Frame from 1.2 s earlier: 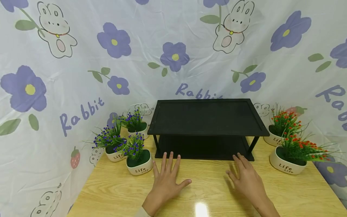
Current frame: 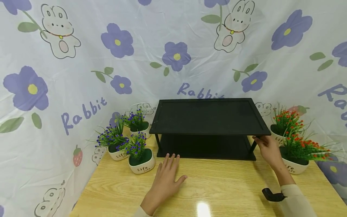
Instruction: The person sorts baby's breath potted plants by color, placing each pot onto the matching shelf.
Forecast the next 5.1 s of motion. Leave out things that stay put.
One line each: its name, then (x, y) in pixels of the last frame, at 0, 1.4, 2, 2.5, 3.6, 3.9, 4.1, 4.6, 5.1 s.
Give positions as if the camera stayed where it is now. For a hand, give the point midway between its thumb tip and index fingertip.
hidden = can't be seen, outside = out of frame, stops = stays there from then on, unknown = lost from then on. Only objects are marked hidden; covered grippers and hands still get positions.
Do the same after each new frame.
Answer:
white pot with purple flowers: (141, 160) (141, 160) (141, 159) (141, 159) (144, 159) (148, 161) (152, 163) (168, 165) (183, 164)
left hand: (178, 164) (131, 162) (131, 156) (133, 156) (137, 158) (141, 159) (146, 161) (162, 163) (176, 162)

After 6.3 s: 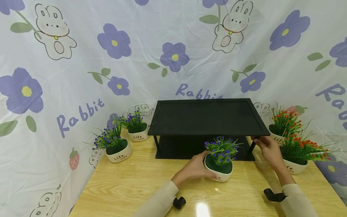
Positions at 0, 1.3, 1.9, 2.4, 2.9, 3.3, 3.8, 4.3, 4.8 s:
white pot with purple flowers: (219, 165) (227, 156) (227, 151) (228, 146) (228, 143) stops
left hand: (210, 162) (218, 154) (219, 147) (220, 141) (219, 136) (220, 134) (222, 134) (221, 133) (218, 135)

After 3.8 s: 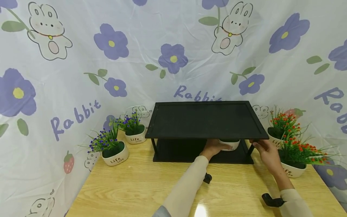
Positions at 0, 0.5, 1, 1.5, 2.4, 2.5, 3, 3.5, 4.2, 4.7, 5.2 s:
left hand: (220, 136) (220, 135) (217, 137) (206, 137) (181, 147) (177, 149) (152, 150) (123, 152) (93, 156) (99, 153) (107, 150)

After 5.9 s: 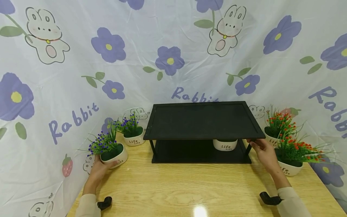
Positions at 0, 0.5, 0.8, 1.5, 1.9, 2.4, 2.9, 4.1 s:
white pot with purple flowers: (112, 154) (112, 154) (113, 156) (117, 157) (119, 155) (128, 157) (141, 159) (180, 166)
left hand: (106, 152) (107, 153) (107, 155) (111, 155) (115, 154) (125, 156) (137, 159) (175, 164)

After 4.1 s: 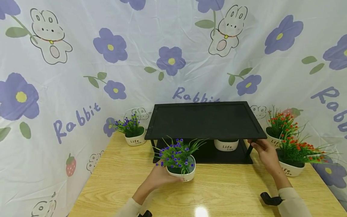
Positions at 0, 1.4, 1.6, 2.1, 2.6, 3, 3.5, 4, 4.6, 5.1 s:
white pot with purple flowers: (181, 166) (204, 167) (204, 165) (204, 162) (203, 154) (202, 148) (201, 145) stops
left hand: (176, 164) (198, 162) (199, 162) (198, 159) (198, 150) (196, 144) (194, 137) stops

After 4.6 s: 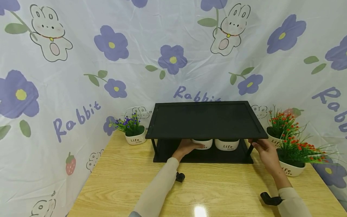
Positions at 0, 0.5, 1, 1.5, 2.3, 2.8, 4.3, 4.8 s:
left hand: (194, 136) (193, 137) (187, 136) (177, 139) (153, 146) (139, 143) (128, 133) (129, 135)

